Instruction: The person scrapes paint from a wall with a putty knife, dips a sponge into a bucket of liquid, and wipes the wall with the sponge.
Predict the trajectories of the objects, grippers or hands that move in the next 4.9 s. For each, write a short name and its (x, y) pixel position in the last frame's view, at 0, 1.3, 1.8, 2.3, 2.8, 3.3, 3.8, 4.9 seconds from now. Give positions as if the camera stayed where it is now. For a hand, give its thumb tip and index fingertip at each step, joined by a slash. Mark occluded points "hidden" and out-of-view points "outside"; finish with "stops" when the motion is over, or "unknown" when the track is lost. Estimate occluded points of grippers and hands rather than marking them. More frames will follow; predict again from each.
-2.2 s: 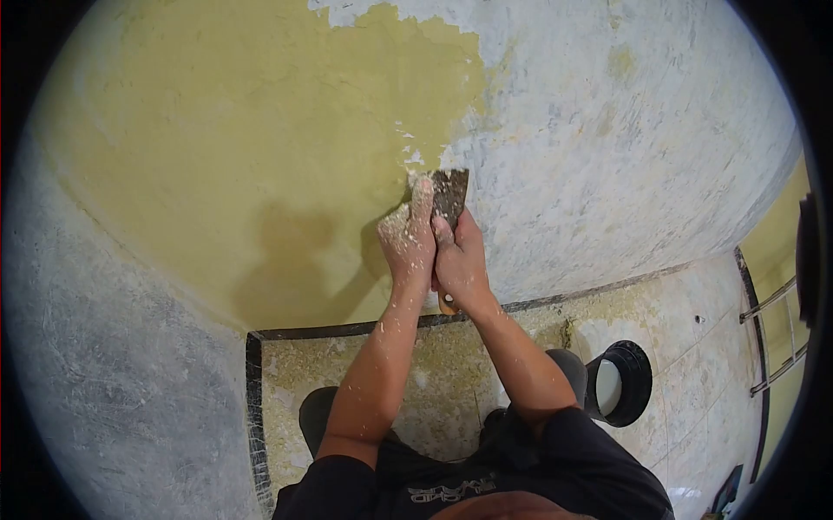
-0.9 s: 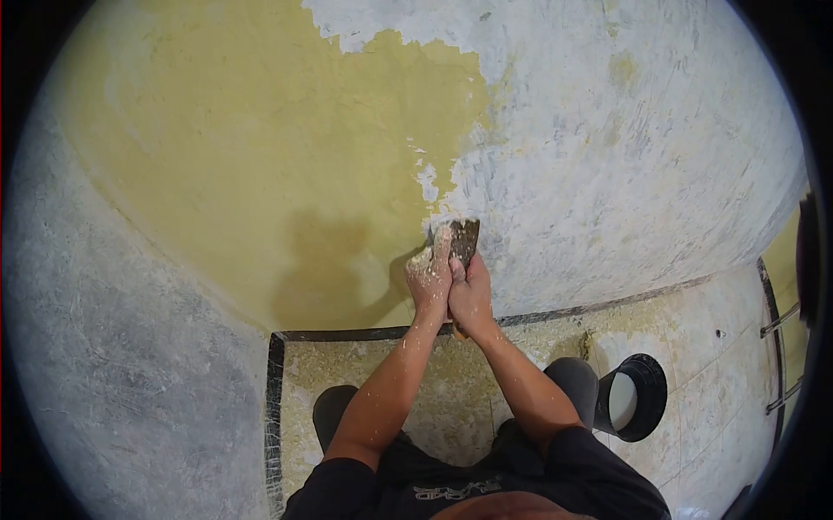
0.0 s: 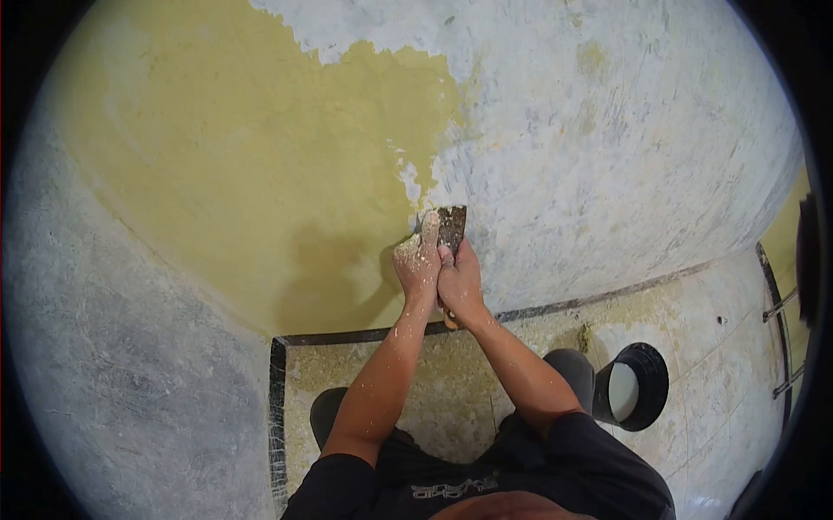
putty knife with wooden handle: (448, 242) (445, 231) (444, 207) (429, 228) (425, 220) (421, 217) (432, 240) (434, 255)
left hand: (433, 223)/(431, 247) (431, 209)/(434, 237) (425, 181)/(427, 214) (412, 220)/(413, 237) (407, 208)/(415, 225) (401, 204)/(405, 227) (415, 220)/(416, 245) (416, 244)/(421, 267)
right hand: (443, 251)/(443, 238) (440, 236)/(439, 226) (439, 218)/(437, 206) (425, 236)/(427, 223) (421, 229)/(419, 216) (414, 225)/(414, 205) (423, 246)/(422, 240) (428, 262)/(427, 247)

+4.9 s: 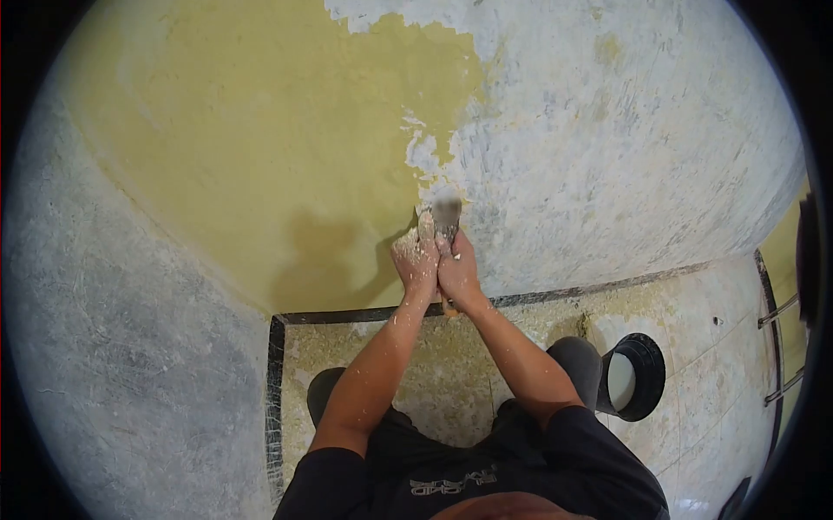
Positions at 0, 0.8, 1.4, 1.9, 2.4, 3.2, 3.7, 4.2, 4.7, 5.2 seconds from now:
putty knife with wooden handle: (445, 231) (443, 212) (438, 212) (437, 213) (437, 214) (407, 183) (418, 199) (419, 197) (408, 169) (437, 179)
left hand: (428, 219)/(431, 242) (430, 204)/(432, 225) (431, 209)/(436, 232) (434, 213)/(435, 235) (434, 212)/(436, 236) (431, 198)/(430, 214) (434, 202)/(436, 224) (433, 198)/(437, 221) (418, 168)/(420, 197) (425, 162)/(426, 196)
right hand: (439, 238)/(438, 223) (442, 222)/(441, 209) (442, 228)/(441, 217) (443, 227)/(443, 217) (445, 227)/(443, 217) (436, 205)/(434, 197) (440, 214)/(441, 201) (444, 214)/(441, 207) (431, 186)/(431, 182) (441, 188)/(437, 184)

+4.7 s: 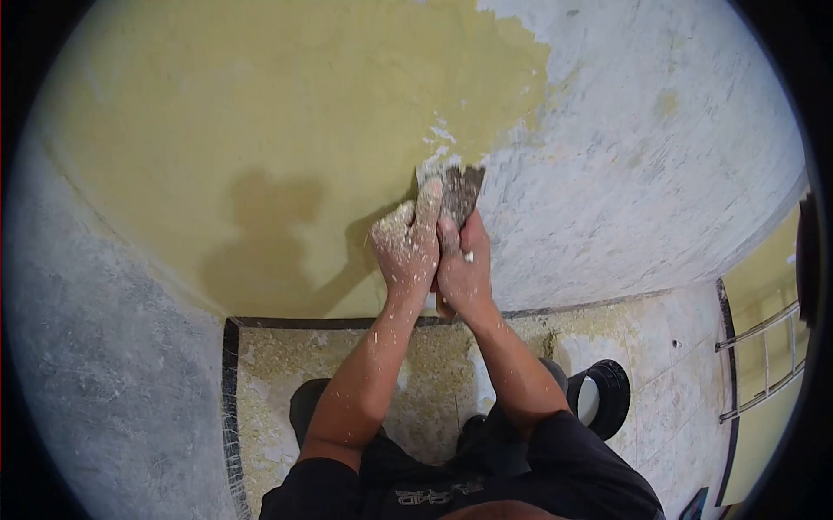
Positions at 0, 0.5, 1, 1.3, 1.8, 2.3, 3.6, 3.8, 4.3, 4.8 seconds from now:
putty knife with wooden handle: (453, 213) (500, 240) (574, 294) (639, 359) hidden hidden (636, 409) stops
dark gray cloth-like sponge: hidden hidden hidden hidden hidden hidden (618, 384) (606, 393) (579, 407) (619, 393)
left hand: (432, 190)/(425, 223) (445, 186)/(433, 224) (480, 295)/(486, 304) (477, 345)/(485, 333) (536, 372)/(554, 369) (578, 402)/(581, 401) (617, 387)/(622, 380) (601, 385)/(599, 385) (545, 393)/(545, 392) (574, 403)/(576, 402)
right hand: (445, 215)/(441, 207) (458, 221)/(450, 213) (531, 287)/(532, 283) (618, 366)/(620, 366) (574, 416)/(574, 418) (569, 407)/(565, 406) (599, 398)/(608, 383) (605, 407)/(606, 399) (598, 416)/(605, 406) (616, 396)/(624, 389)

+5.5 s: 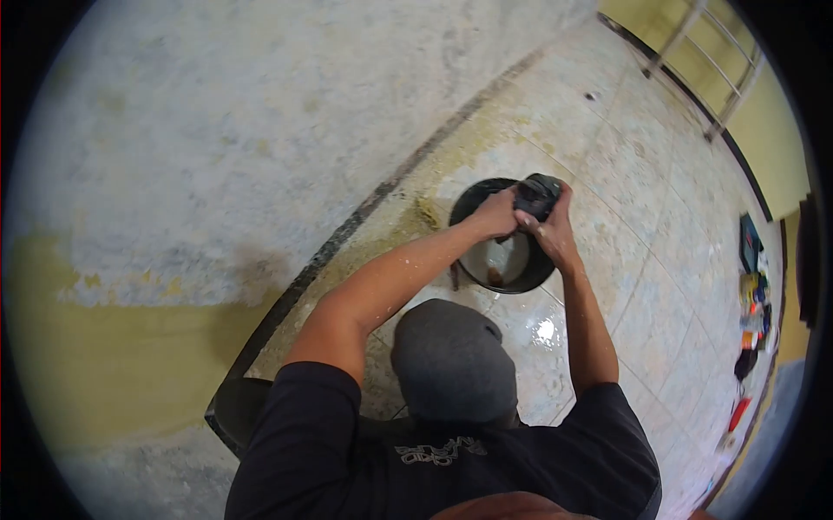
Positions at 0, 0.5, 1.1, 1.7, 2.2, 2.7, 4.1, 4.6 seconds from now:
dark gray cloth-like sponge: (536, 196) (523, 213) (364, 85) hidden (105, 341) (250, 315) (167, 222) (505, 214)
left hand: (528, 219)/(525, 197) (506, 232)/(509, 193) (355, 238)/(369, 224) (270, 307)/(282, 301) (307, 388)/(315, 386) (320, 392)/(330, 388) (301, 383)/(313, 372) (335, 353)/(343, 344)
right hand: (522, 207)/(550, 182) (519, 217)/(517, 200) (343, 89)/(373, 51) unknown

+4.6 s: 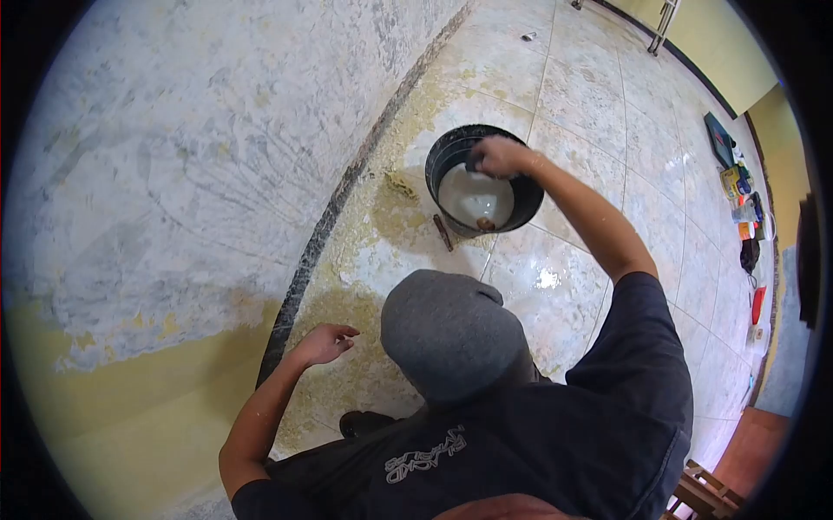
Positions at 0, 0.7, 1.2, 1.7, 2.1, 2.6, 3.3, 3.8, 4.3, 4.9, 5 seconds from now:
putty knife with wooden handle: (485, 224) (480, 202) (474, 183) (139, 337) (60, 390) (69, 391) (71, 395) (68, 401) (61, 402) (100, 393) (105, 382)
left hand: (351, 345)/(356, 335) (334, 357)/(336, 347) (198, 315)/(189, 286) (80, 354)/(42, 368) (84, 403)/(55, 412) (68, 375)/(84, 377) (78, 356)/(106, 362) (70, 363)/(100, 376) (61, 367)/(89, 383) (103, 358)/(134, 370) (115, 350)/(145, 356)
right hand: (480, 170)/(476, 163) (460, 223)/(459, 226) (482, 164)/(488, 151) (177, 289)/(185, 277) (75, 349)/(92, 348) (84, 337)/(103, 344) (71, 344)/(91, 358) (76, 349)/(90, 359) (72, 350)/(83, 361) (123, 362)/(125, 358) (130, 350)/(132, 348)

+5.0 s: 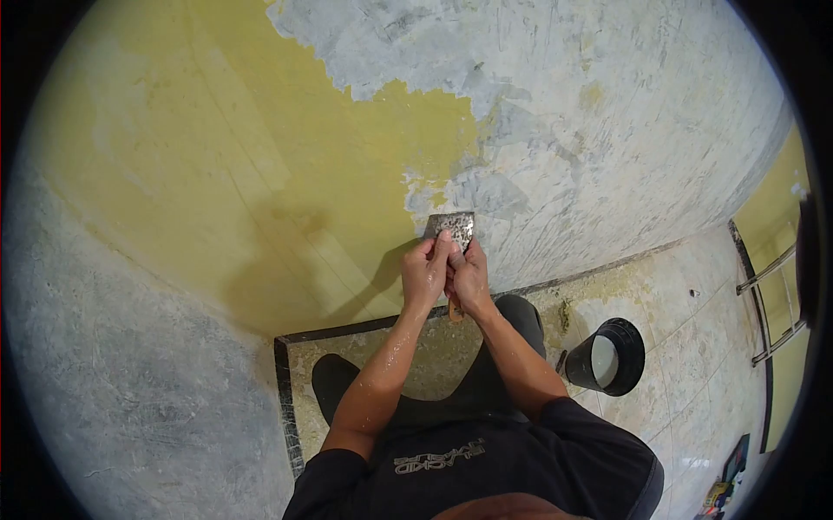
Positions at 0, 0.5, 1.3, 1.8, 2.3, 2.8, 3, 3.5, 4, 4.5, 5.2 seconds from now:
putty knife with wooden handle: (454, 246) (457, 238) (462, 240) (468, 225) (469, 234) (467, 223) (464, 220) (466, 224) (463, 233) (448, 200) (434, 229)
left hand: (445, 232)/(446, 256) (447, 225)/(455, 248) (448, 223)/(456, 244) (454, 213)/(460, 238) (455, 218)/(466, 238) (453, 214)/(462, 240) (448, 212)/(460, 238) (449, 210)/(462, 234) (446, 215)/(459, 236) (431, 192)/(445, 228) (419, 214)/(432, 236)
right hand: (449, 243)/(445, 242) (458, 239)/(455, 234) (459, 233)/(455, 224) (465, 224)/(461, 215) (464, 227)/(462, 219) (463, 226)/(459, 218) (461, 222)/(457, 214) (462, 220)/(459, 210) (458, 227)/(456, 217) (446, 204)/(442, 199) (426, 221)/(425, 211)

